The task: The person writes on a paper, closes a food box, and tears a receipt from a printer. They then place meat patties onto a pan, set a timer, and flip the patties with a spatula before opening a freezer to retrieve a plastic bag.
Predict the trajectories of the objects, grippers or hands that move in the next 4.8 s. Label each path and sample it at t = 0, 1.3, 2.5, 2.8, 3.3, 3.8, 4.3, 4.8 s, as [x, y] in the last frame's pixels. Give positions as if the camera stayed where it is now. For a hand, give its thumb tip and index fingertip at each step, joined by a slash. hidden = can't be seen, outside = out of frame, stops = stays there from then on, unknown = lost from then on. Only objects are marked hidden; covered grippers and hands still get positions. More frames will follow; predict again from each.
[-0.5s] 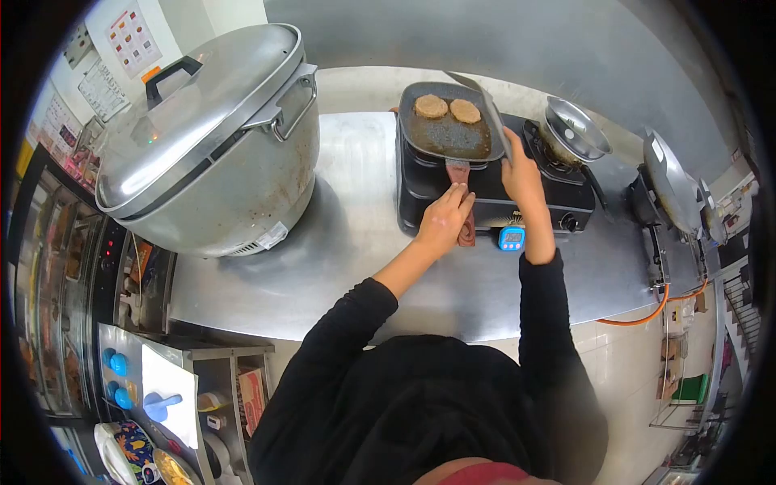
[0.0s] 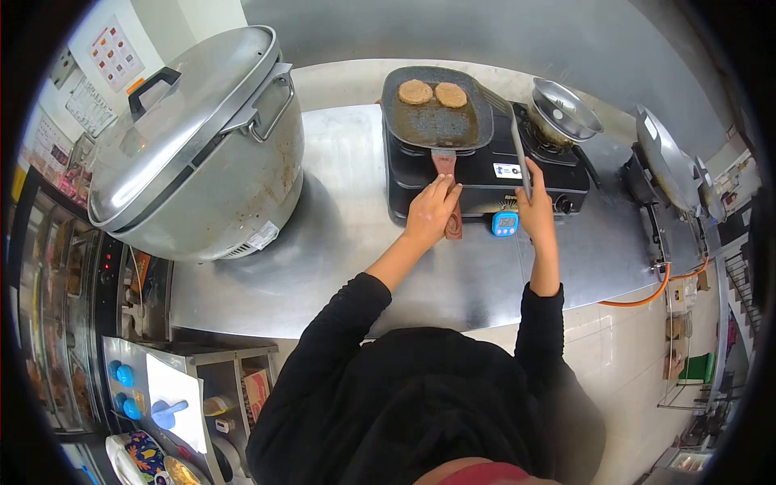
grey spatula: [517, 136] [527, 140] [471, 106] [444, 98] [443, 93] [455, 108] [444, 131] [444, 115]
round meat patty: [415, 92] [414, 98] [409, 100] [409, 100] [410, 100] [419, 126] [411, 119] [407, 105]
left hand: [450, 205]/[459, 185] [450, 187]/[460, 165] [447, 200]/[457, 177] stops
right hand: [521, 189]/[530, 159] [530, 196]/[540, 167] [483, 130]/[480, 114] [458, 112]/[452, 101] [454, 107]/[448, 97] [471, 126]/[461, 109] [468, 159]/[455, 136] [464, 136]/[452, 119]

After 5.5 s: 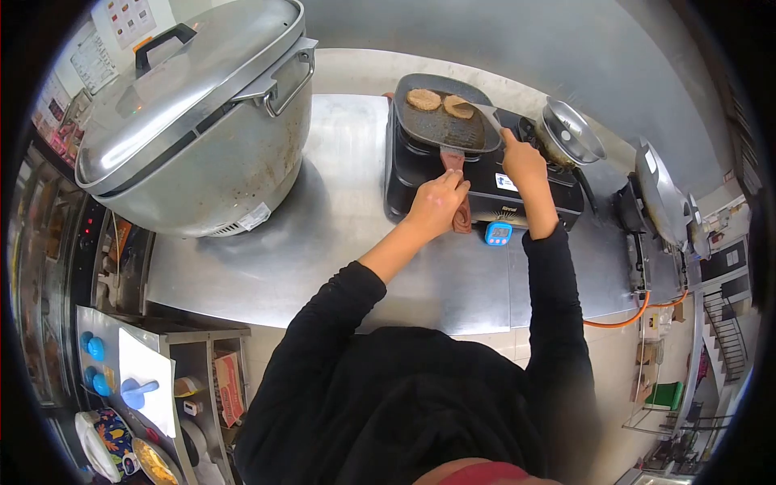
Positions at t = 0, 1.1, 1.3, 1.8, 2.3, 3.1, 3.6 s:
grey spatula: [496, 124] [495, 141] [492, 119] [458, 118] [466, 139] [467, 131] [471, 119]
round meat patty: [423, 99] [423, 99] [423, 99] [433, 121] [434, 128] [425, 110] [426, 109]
right hand: [511, 148]/[504, 134] [511, 173]/[505, 152] [503, 142]/[499, 130] [472, 139]/[465, 123] [482, 176]/[476, 151] [487, 162]/[479, 139] [489, 142]/[482, 128]

